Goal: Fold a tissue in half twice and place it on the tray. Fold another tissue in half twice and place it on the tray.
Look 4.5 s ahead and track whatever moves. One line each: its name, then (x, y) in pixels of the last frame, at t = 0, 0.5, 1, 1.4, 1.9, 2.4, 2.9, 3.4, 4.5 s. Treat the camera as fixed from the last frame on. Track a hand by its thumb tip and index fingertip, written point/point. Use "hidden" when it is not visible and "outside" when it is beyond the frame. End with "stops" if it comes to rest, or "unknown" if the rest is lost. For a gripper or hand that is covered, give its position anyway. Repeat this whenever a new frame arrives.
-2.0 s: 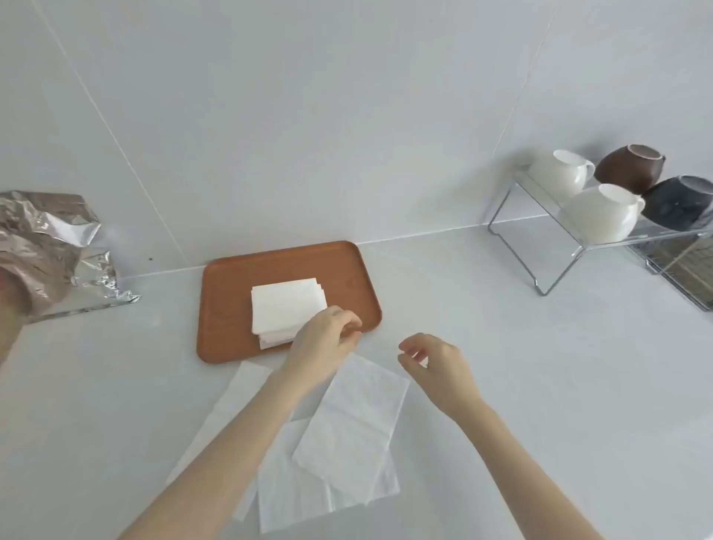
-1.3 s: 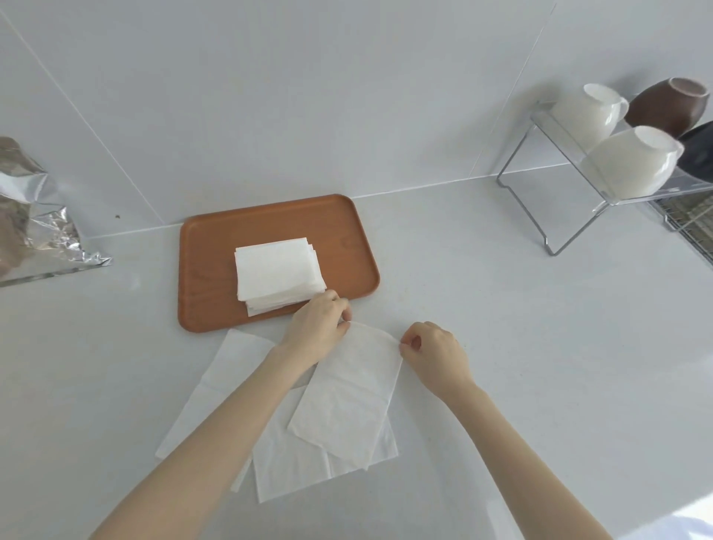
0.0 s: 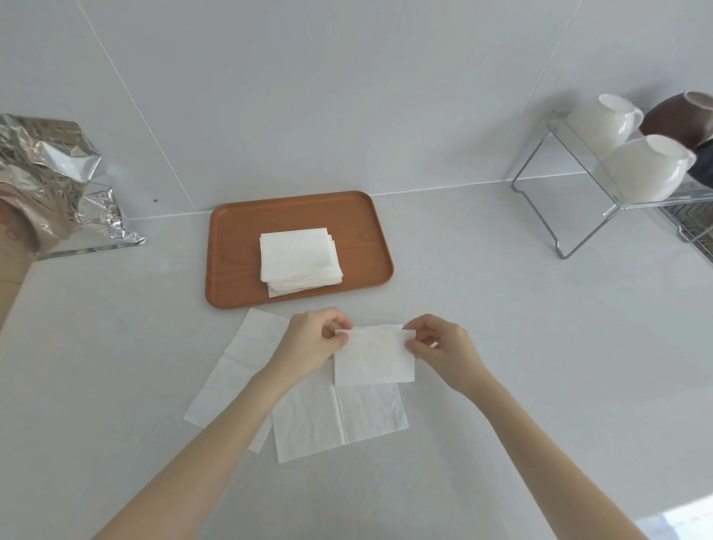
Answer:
white tissue: (374, 355) (373, 353) (370, 353) (371, 351) (335, 297) (296, 253) stops
white tissue: (339, 413) (339, 413) (339, 413) (339, 413) (339, 413) (339, 413) (339, 413) (339, 409) (353, 368)
left hand: (345, 336)/(351, 331) (353, 365)/(354, 358) (353, 379)/(353, 371) (353, 375)/(353, 367) (304, 276)/(312, 275) (269, 233)/(271, 229) (315, 260)/(317, 255) (378, 352)/(394, 341) (326, 341)/(331, 340)
right hand: (410, 344)/(404, 336) (406, 357)/(401, 355) (408, 374)/(404, 376) (403, 372)/(401, 375) (366, 277)/(364, 268) (321, 232)/(320, 231) (343, 246)/(339, 242) (394, 410)/(408, 407) (394, 352)/(384, 352)

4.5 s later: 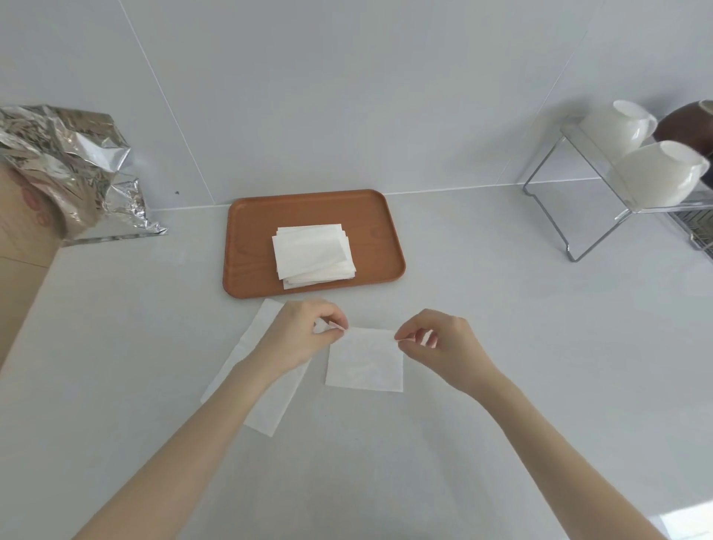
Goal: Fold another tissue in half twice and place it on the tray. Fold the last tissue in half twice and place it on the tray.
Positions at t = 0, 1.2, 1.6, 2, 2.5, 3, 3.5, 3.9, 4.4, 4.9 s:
white tissue: (367, 356) (359, 366) (336, 321) (311, 244) (309, 251) stops
white tissue: (271, 384) (271, 384) (271, 384) (271, 384) (271, 384) (269, 365) (290, 372) (301, 359) (309, 380) (307, 381)
left hand: (340, 331)/(345, 331) (338, 333)/(338, 332) (313, 303)/(314, 296) (280, 224)/(283, 219) (271, 241)/(276, 229) (271, 315)/(267, 302) (279, 328)/(288, 316) (289, 333)/(294, 328) (303, 386)/(296, 377) (282, 355)/(286, 349)
right hand: (406, 344)/(397, 342) (394, 340)/(391, 342) (368, 302)/(362, 301) (338, 219)/(336, 211) (340, 228)/(336, 218) (316, 322)/(323, 319) (328, 326)/(322, 320) (341, 330)/(335, 330) (339, 379)/(333, 374) (338, 346)/(337, 340)

